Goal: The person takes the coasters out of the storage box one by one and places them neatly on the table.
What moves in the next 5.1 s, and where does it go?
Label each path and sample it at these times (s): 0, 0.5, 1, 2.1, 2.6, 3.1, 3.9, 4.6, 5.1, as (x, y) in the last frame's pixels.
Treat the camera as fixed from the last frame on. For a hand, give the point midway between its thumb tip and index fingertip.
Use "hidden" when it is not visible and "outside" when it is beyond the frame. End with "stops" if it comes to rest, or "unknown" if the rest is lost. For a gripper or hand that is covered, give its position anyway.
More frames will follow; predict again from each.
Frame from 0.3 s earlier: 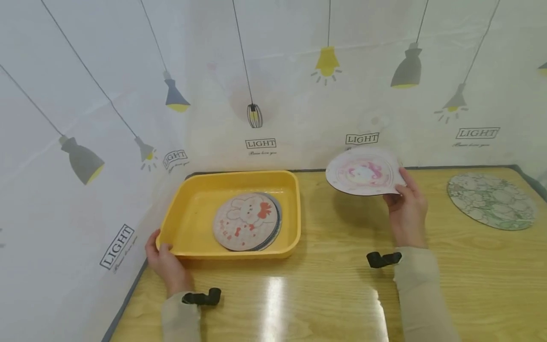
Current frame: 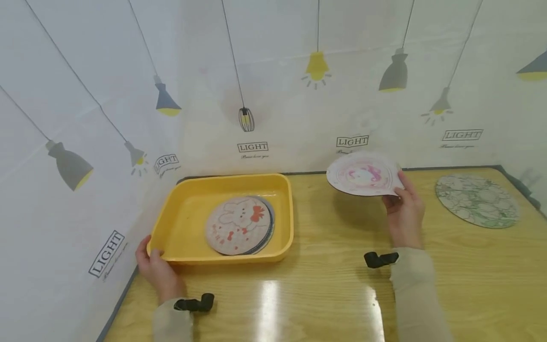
white round coaster with pink cartoon girl: (364, 175) (378, 177) (392, 180) (405, 186) (401, 189) (400, 190) (402, 191) stops
right hand: (390, 179) (401, 184) (412, 190) (419, 196) (416, 199) (420, 199) stops

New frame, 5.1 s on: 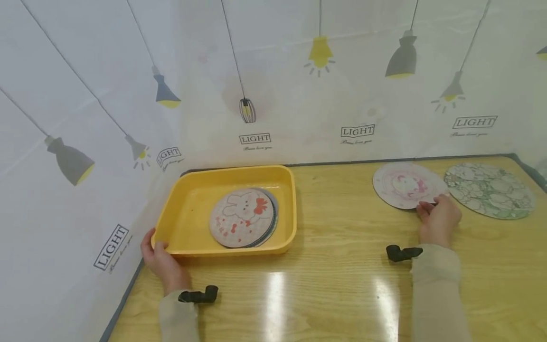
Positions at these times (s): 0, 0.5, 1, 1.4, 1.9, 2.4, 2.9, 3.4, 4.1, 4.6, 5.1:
right hand: (431, 193) (431, 193) (432, 192) (433, 190) (421, 182) (380, 173) (333, 176) (290, 191) (272, 203) (257, 202) (256, 208)

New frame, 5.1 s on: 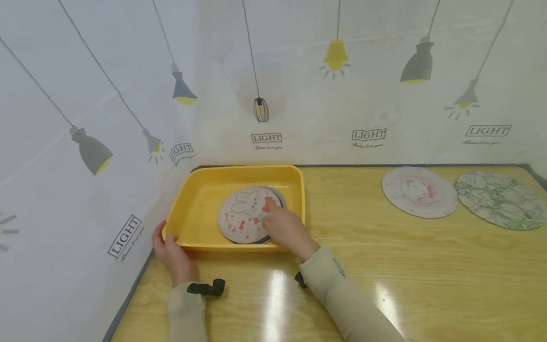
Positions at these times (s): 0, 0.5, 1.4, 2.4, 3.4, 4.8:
right hand: (266, 207) (263, 221) (261, 215) (267, 222) (263, 204) (270, 206)

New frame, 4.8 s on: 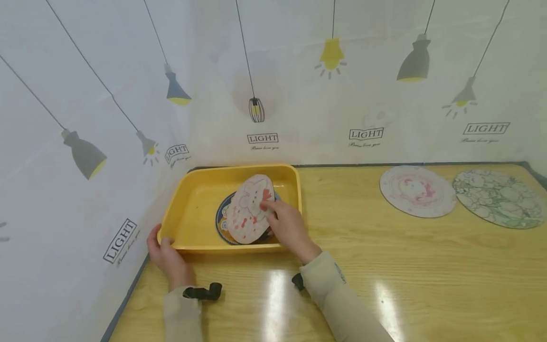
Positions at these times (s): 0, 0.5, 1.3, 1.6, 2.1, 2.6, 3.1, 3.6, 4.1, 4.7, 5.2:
pink round coaster with bunny and red bow: (250, 209) (252, 213) (252, 211) (251, 212) (253, 213) (257, 207) (266, 202) (260, 208) (259, 209) (266, 203) (285, 204)
right hand: (266, 208) (266, 206) (270, 196) (264, 202) (269, 198) (270, 199) (276, 191) (267, 200) (268, 201) (281, 198) (295, 193)

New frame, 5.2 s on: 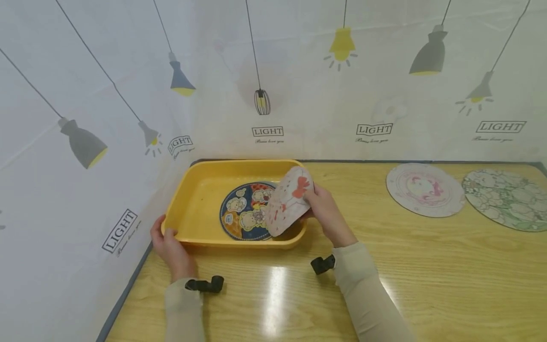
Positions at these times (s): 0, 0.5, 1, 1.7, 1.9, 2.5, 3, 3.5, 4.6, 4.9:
pink round coaster with bunny and red bow: (289, 200) (313, 199) (322, 199) (328, 192) (335, 184) (347, 176) (352, 176) (355, 177) (351, 186) (351, 187)
right hand: (299, 189) (324, 183) (340, 188) (347, 187) (356, 184) (367, 181) (368, 185) (368, 187) (363, 191) (367, 199)

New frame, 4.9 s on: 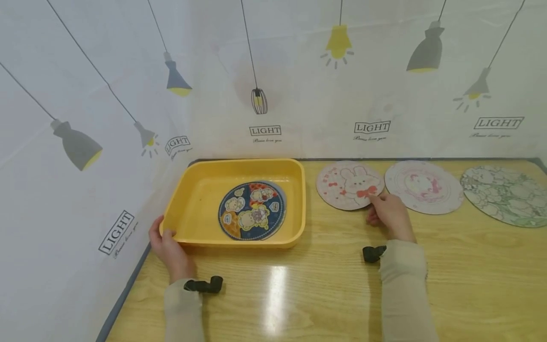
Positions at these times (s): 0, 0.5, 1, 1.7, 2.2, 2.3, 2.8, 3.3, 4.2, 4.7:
right hand: (366, 197) (369, 199) (372, 198) (363, 183) (339, 182) (337, 182) (332, 181) (317, 177) (269, 198) (266, 202)

